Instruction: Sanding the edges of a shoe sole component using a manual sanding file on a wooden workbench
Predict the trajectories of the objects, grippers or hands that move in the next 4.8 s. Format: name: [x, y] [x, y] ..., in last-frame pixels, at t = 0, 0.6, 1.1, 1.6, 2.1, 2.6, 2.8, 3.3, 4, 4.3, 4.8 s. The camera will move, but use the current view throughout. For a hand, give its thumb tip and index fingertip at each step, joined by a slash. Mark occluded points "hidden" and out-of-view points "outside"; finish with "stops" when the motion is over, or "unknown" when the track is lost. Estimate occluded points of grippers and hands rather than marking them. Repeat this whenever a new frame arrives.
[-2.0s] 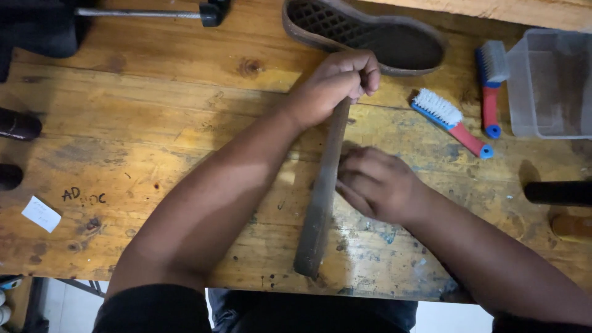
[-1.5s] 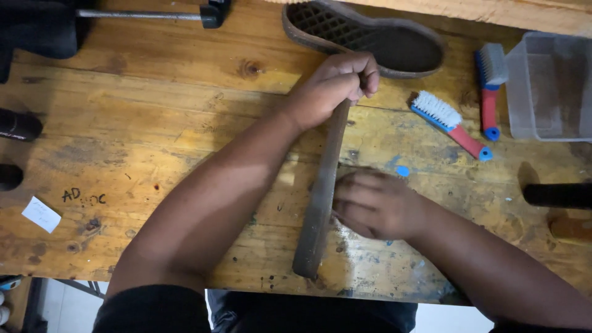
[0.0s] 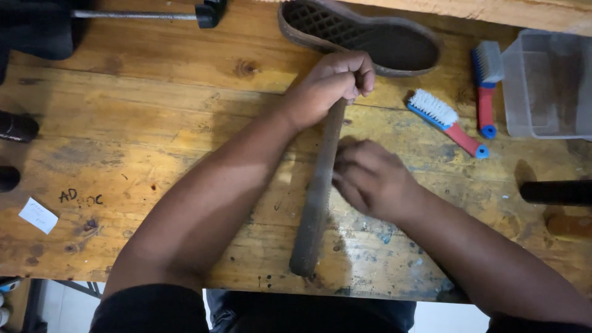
right hand: [333, 179]/[334, 172] [334, 179]/[339, 174] [334, 217]/[335, 214] [332, 186]/[335, 179] [334, 216]/[337, 215] [334, 185]/[335, 177] [335, 215]/[332, 210] [331, 184]/[333, 179] [333, 196]/[332, 192] [333, 194]/[335, 192] [335, 206]/[334, 201]

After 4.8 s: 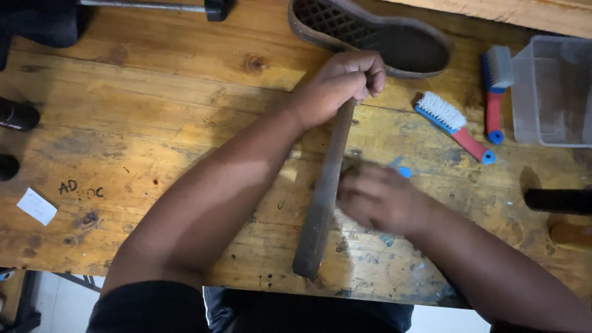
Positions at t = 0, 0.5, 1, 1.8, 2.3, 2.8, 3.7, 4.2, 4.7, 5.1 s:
small folded piece of sandpaper: hidden hidden hidden hidden hidden [346, 171] [355, 150] [344, 181] [343, 178] [341, 188]
right hand: [339, 207]/[338, 202] [341, 206]/[336, 203] [337, 198]/[339, 196] [336, 208]/[335, 204] [337, 200]/[338, 199] [355, 179]/[350, 176] [364, 159]/[362, 142] [345, 186]/[343, 176] [342, 184]/[343, 175] [342, 189]/[340, 182]

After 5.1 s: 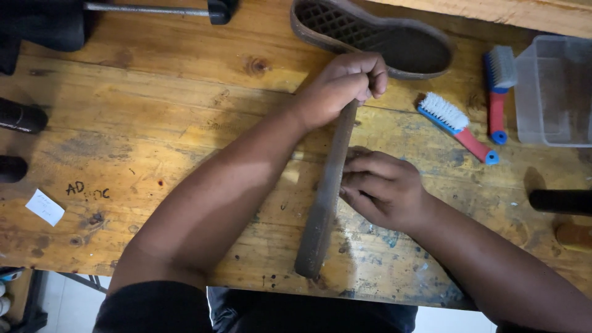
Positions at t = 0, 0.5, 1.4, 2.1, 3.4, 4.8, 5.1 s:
small folded piece of sandpaper: [342, 190] [346, 188] hidden hidden [345, 199] [359, 158] [362, 161]
right hand: [343, 190]/[342, 184] [338, 192]/[343, 184] [340, 213]/[340, 200] [340, 208]/[345, 199] [348, 210]/[352, 205] [356, 171]/[366, 167] [360, 168]/[364, 165]

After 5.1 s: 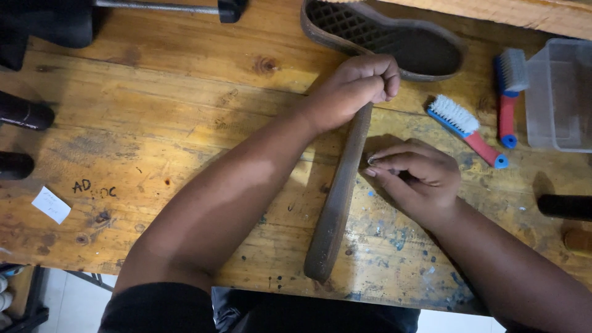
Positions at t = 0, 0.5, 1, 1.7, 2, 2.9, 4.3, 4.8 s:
small folded piece of sandpaper: [371, 163] [362, 172] [363, 174] hidden hidden hidden hidden hidden
right hand: [368, 170]/[373, 167] [364, 182]/[364, 176] [366, 182]/[366, 176] [354, 203]/[355, 201] [355, 212]/[351, 210] [361, 202]/[350, 195] [357, 207]/[352, 202] [353, 205]/[360, 203]

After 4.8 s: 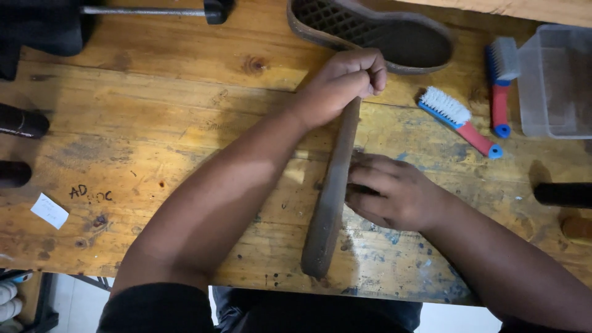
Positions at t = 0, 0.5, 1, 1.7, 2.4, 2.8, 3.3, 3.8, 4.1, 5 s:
right hand: [347, 201]/[353, 198] [346, 198]/[350, 196] [344, 196]/[351, 198] [342, 190]/[342, 185] [343, 197]/[344, 191] [342, 196]/[345, 194] [344, 198]/[344, 193] [336, 212]/[340, 208] [336, 212]/[343, 210] [340, 200]/[344, 198]

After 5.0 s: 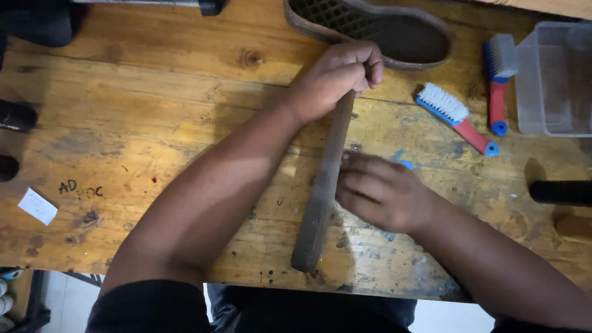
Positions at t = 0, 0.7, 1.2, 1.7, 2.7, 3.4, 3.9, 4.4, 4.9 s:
right hand: [337, 197]/[342, 195] [337, 202]/[336, 197] [331, 217]/[339, 209] [330, 206]/[332, 192] [342, 179]/[345, 184] [338, 191]/[343, 192] [333, 225]/[337, 223] [339, 192]/[344, 194] [329, 224]/[335, 221]

